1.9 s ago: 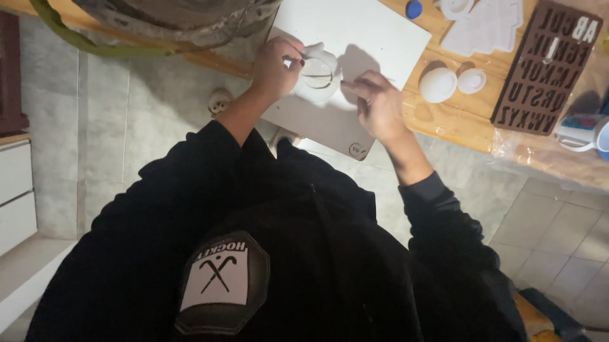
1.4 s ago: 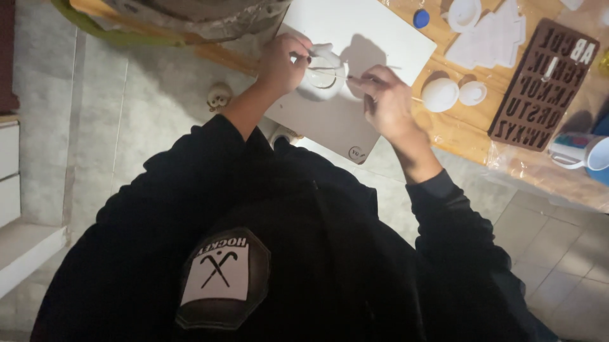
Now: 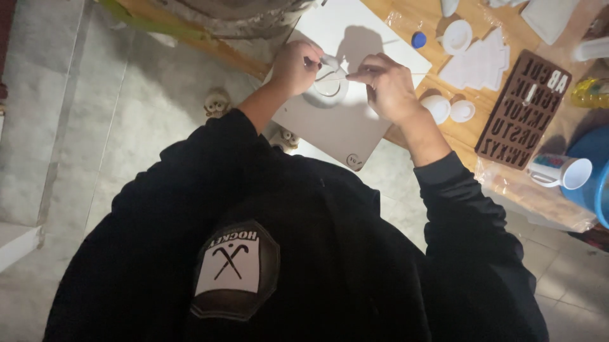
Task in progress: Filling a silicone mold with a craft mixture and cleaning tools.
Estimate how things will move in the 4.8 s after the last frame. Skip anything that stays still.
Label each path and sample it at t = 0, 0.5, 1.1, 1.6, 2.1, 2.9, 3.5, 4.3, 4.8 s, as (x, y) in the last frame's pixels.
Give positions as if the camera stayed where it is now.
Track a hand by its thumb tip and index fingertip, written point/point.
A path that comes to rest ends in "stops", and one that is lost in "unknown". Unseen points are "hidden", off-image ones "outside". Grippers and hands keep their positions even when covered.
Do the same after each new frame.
shell-shaped silicone mold: (326, 83) (327, 80) (328, 80) (337, 83) (336, 84) (337, 84) (336, 86) (345, 101) (346, 95)
thin wooden stick: (354, 76) (358, 70) (363, 93) (378, 106) (368, 102) (357, 113) (366, 105) (382, 117) (383, 106)
left hand: (318, 60)/(319, 61) (318, 59)/(320, 59) (319, 55)/(320, 57) (339, 54)/(341, 50) (331, 62)/(331, 61) (333, 65)/(334, 59) (333, 67)/(334, 62) (350, 84)/(352, 83) (344, 83)/(342, 76)
right hand: (373, 85)/(350, 78) (382, 84)/(362, 73) (374, 112)/(361, 95) (383, 119)/(376, 103) (373, 116)/(368, 101) (362, 121)/(354, 108) (368, 118)/(359, 104) (385, 129)/(378, 113) (389, 118)/(382, 103)

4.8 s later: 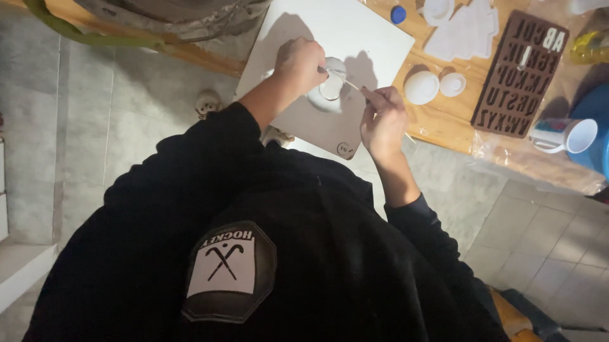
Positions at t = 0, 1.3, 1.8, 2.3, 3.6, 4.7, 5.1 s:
thin wooden stick: (365, 93) (362, 101) (359, 94) (366, 111) (357, 114) (372, 112) (352, 129)
right hand: (374, 106)/(364, 91) (367, 114)/(357, 100) (372, 104)/(358, 94) (375, 121)/(366, 110) (362, 129)/(355, 116) (378, 122)/(370, 107) (360, 142)/(356, 130)

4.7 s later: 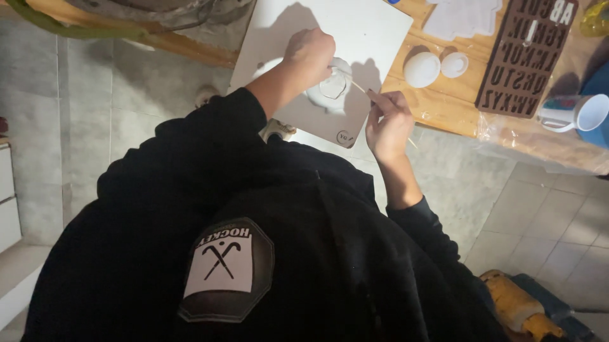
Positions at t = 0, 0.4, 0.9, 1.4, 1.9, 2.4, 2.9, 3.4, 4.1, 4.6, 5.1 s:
shell-shaped silicone mold: (330, 85) (333, 84) (331, 84) (325, 91) (319, 83) (318, 73) (318, 72) (325, 86) (323, 85) (324, 75) (324, 78)
thin wooden stick: (373, 99) (353, 118) (362, 114) (378, 82) (366, 111) (339, 108) (336, 105) (367, 108) (363, 87) (349, 105) (355, 109)
left hand: (328, 72)/(324, 66) (328, 68)/(326, 55) (324, 69)/(325, 61) (327, 72)/(329, 68) (321, 65)/(323, 60) (312, 50)/(311, 45) (308, 52)/(311, 50) (331, 63)/(331, 62) (316, 63)/(315, 60) (313, 59)/(310, 49) (317, 59)/(318, 55)
right hand: (379, 109)/(371, 94) (362, 131)/(357, 118) (369, 126)/(365, 115) (380, 86)/(370, 82) (374, 121)/(366, 109) (346, 121)/(338, 104) (345, 121)/(336, 103) (370, 114)/(362, 100) (367, 89)/(358, 82) (355, 118)/(346, 103) (360, 116)/(349, 101)

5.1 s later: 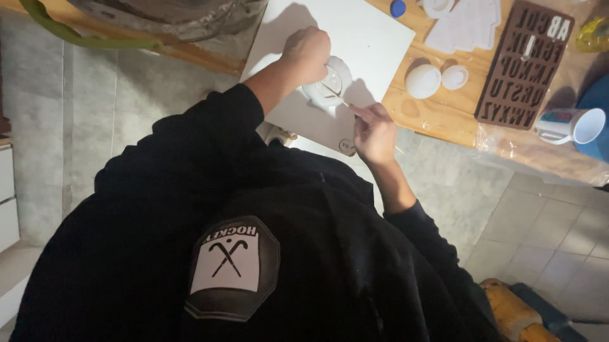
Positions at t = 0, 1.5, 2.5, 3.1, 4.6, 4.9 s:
shell-shaped silicone mold: (327, 83) (332, 89) (323, 67) stops
thin wooden stick: (358, 113) (368, 86) (378, 99) (378, 102) hidden outside
left hand: (321, 64)/(322, 60) (327, 66)/(329, 61) (322, 57)/(318, 33) (323, 57)/(321, 56) (218, 71)/(226, 60) (188, 58)/(213, 59)
right hand: (363, 120)/(353, 106) (385, 98)/(368, 88) (397, 125)/(394, 113) (391, 123)/(389, 112) outside outside

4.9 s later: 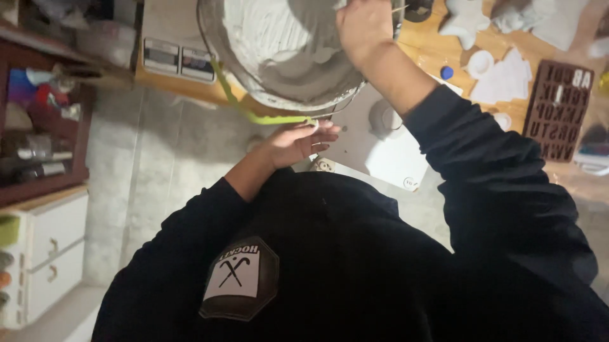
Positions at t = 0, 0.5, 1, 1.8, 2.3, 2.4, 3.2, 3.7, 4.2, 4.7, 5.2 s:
thin wooden stick: (399, 9) (367, 37) (367, 37) hidden hidden hidden hidden hidden hidden hidden hidden
left hand: (314, 125)/(331, 125) (349, 117)/(354, 120) (364, 120)/(368, 108) (425, 121)/(423, 139) outside outside outside outside outside outside outside
right hand: (352, 20)/(353, 21) (451, 137)/(444, 131) (431, 136)/(427, 129) (440, 200)/(440, 190) (562, 269)/(557, 259) (579, 277)/(573, 269) (601, 297)/(592, 290) outside outside/(602, 279) outside/(599, 278) outside

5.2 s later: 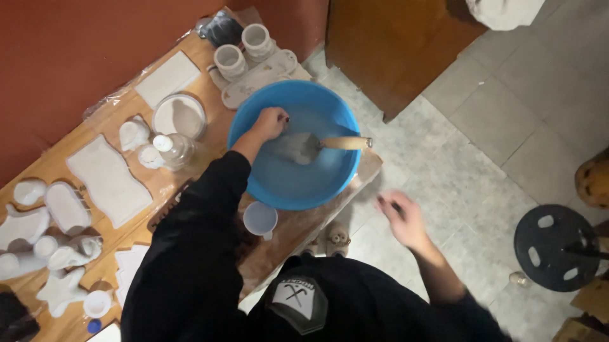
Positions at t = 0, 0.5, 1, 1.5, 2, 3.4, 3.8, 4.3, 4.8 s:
left hand: (285, 119)/(287, 120) (293, 125)/(291, 124) (298, 131)/(290, 124) (280, 123)/(281, 120) (279, 126)/(282, 121) (287, 125)/(286, 124) stops
right hand: (380, 203)/(377, 203) (296, 128)/(301, 127) (287, 141)/(289, 134) (282, 121)/(285, 124) (283, 124)/(289, 132) (288, 121)/(298, 125) (284, 124)/(292, 128) (291, 127)/(294, 123) (288, 123)/(298, 124)

